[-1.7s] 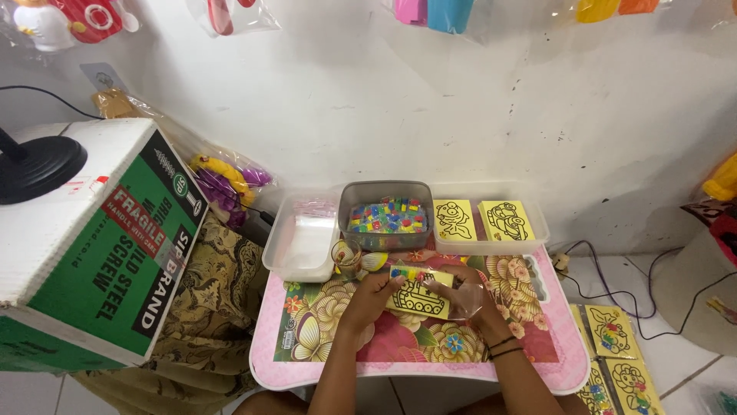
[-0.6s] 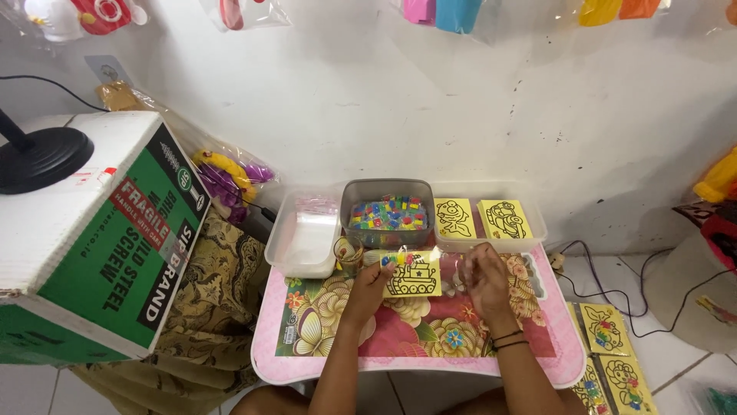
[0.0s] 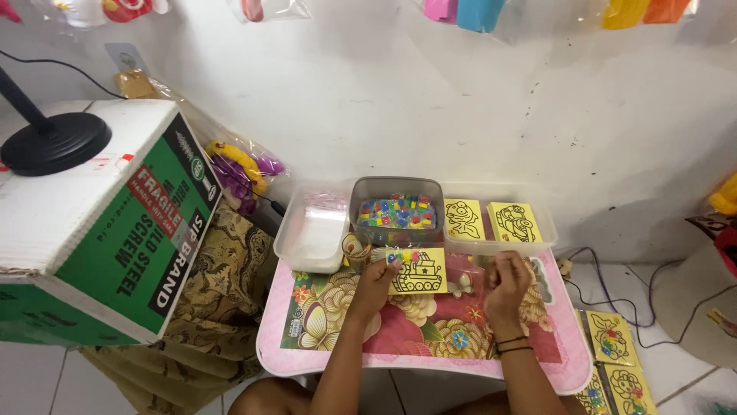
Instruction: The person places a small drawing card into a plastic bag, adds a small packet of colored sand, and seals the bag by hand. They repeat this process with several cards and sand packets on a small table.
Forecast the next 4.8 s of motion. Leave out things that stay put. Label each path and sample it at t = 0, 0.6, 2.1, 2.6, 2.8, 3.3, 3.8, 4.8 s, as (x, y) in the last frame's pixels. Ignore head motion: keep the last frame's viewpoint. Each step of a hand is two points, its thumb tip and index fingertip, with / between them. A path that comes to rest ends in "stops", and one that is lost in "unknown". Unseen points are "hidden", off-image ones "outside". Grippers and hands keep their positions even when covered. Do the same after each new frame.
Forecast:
clear bag with yellow tank card and sand packet: (417, 271) (409, 283) (412, 276) (416, 270) (417, 271) (418, 274) (417, 271) (418, 278)
thin wooden stick: hidden hidden (365, 251) (458, 243) (528, 258) (461, 270) (444, 270) hidden
left hand: (396, 259)/(405, 274) (389, 263)/(403, 264) (392, 263)/(388, 283) (396, 257)/(400, 277) (395, 258)/(400, 277) (395, 259)/(403, 275) (393, 259)/(404, 270) (407, 276)/(409, 270)
right hand: (498, 254)/(490, 263) (389, 254)/(364, 236) (370, 249)/(365, 247) (456, 240)/(456, 234) (520, 253)/(521, 251) (475, 269)/(472, 263) (444, 272)/(440, 266) (441, 286)/(441, 279)

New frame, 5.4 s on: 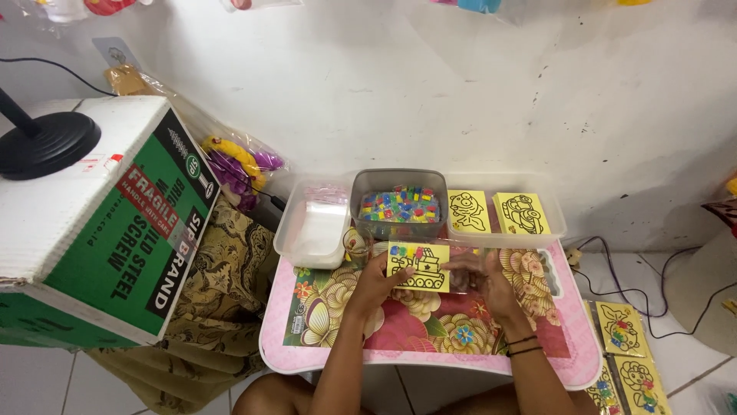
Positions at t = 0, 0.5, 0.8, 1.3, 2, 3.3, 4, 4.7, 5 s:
right hand: (495, 249)/(443, 265) (469, 261)/(438, 264) (458, 276)/(437, 272) (457, 274)/(442, 272) (451, 280)/(427, 271) (445, 284)/(429, 267) (445, 285)/(431, 276) (456, 275)/(446, 274) (448, 283)/(463, 261)

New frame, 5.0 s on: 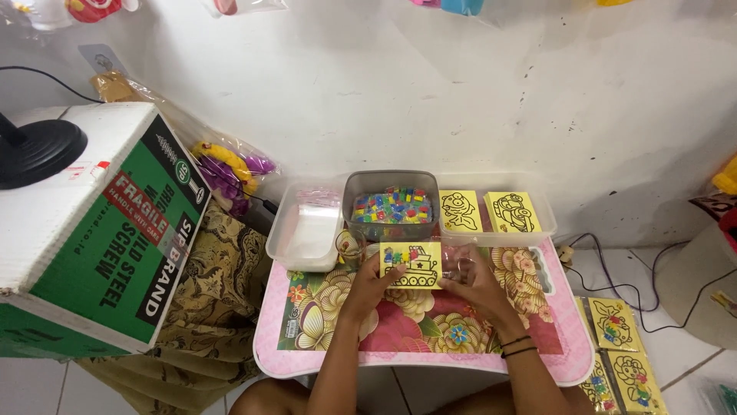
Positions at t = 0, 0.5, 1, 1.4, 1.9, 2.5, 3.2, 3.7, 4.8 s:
clear bag with yellow tank card and sand packet: (412, 265) (443, 275) (434, 302) (431, 299) (429, 300) (423, 299) (427, 298) (431, 299) (426, 288)
left hand: (401, 267)/(404, 258) (403, 268)/(413, 281) (406, 274)/(398, 263) (405, 269)/(404, 261) (403, 268)/(407, 264) (401, 264)/(405, 268) (399, 264)/(404, 268) (399, 269)/(403, 265) (422, 284)/(419, 257)
right hand: (440, 282)/(455, 260) (470, 257)/(490, 228) (450, 272)/(459, 238) (449, 272)/(447, 259) (448, 275)/(448, 266) (445, 276)/(443, 269) (447, 272)/(444, 262) (448, 270)/(445, 260) (430, 282)/(427, 262)

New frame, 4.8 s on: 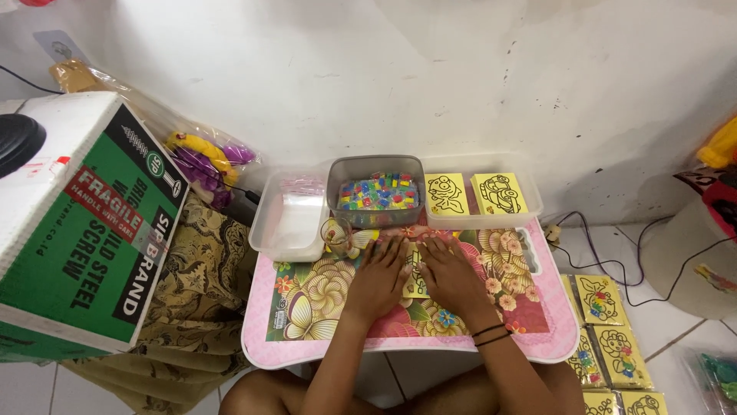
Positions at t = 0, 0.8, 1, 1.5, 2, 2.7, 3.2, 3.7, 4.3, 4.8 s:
clear bag with yellow tank card and sand packet: (416, 272) (424, 270) (425, 270) (435, 268) (456, 253) (663, 358) outside outside stops
left hand: (412, 269)/(408, 242) (415, 271)/(408, 243) (417, 272)/(408, 243) (412, 269)/(412, 240) (397, 261)/(403, 243) (402, 256)/(409, 251) stops
right hand: (420, 266)/(417, 246) (435, 252)/(436, 233) (434, 255)/(439, 237) (447, 249)/(450, 234) (472, 252)/(471, 236) (678, 354)/(666, 332) outside outside outside outside

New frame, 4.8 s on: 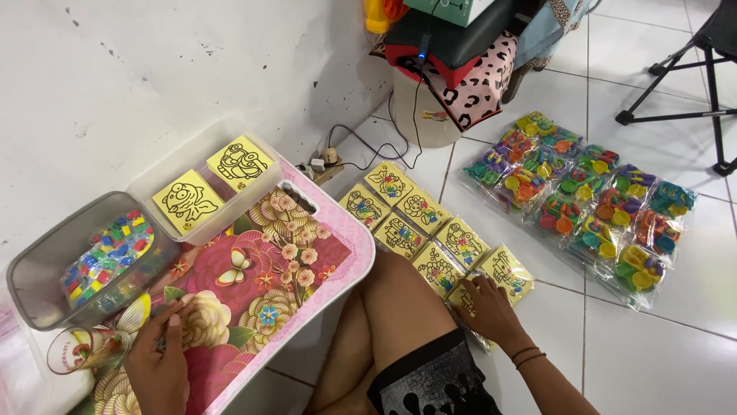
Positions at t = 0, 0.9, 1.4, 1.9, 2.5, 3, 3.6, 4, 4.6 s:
clear bag with yellow tank card and sand packet: (506, 274) (506, 274) (506, 274) (499, 273) (496, 271) (490, 267) (509, 276) stops
right hand: (454, 305)/(462, 281) (436, 271)/(432, 255) (441, 258)/(444, 243) (498, 264)/(495, 249) (491, 289)/(491, 266) (471, 281)/(486, 259) (459, 299)/(476, 260) (458, 300)/(478, 261) (422, 252)/(450, 226)

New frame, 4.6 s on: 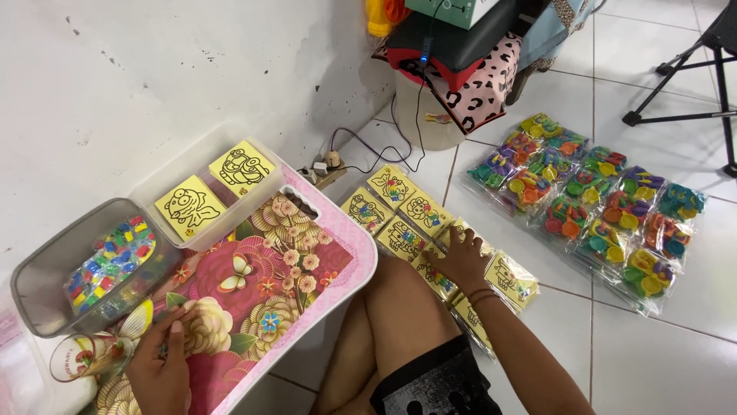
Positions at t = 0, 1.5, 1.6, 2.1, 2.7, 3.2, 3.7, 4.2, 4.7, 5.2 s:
left hand: (179, 328)/(182, 315) (179, 330)/(183, 316) (179, 331)/(183, 318) (181, 334)/(185, 321) (183, 331)/(188, 319) (177, 336)/(182, 323) (167, 335)/(176, 320) (145, 345)/(159, 330) (139, 354)/(152, 336) outside
right hand: (425, 255)/(454, 229) (403, 257)/(394, 234) (403, 252)/(394, 232) (356, 228)/(352, 213) (362, 225)/(360, 198) (374, 208)/(377, 187) (267, 246)/(259, 223) (192, 301)/(209, 298) (194, 295)/(214, 293) (202, 271)/(229, 281)

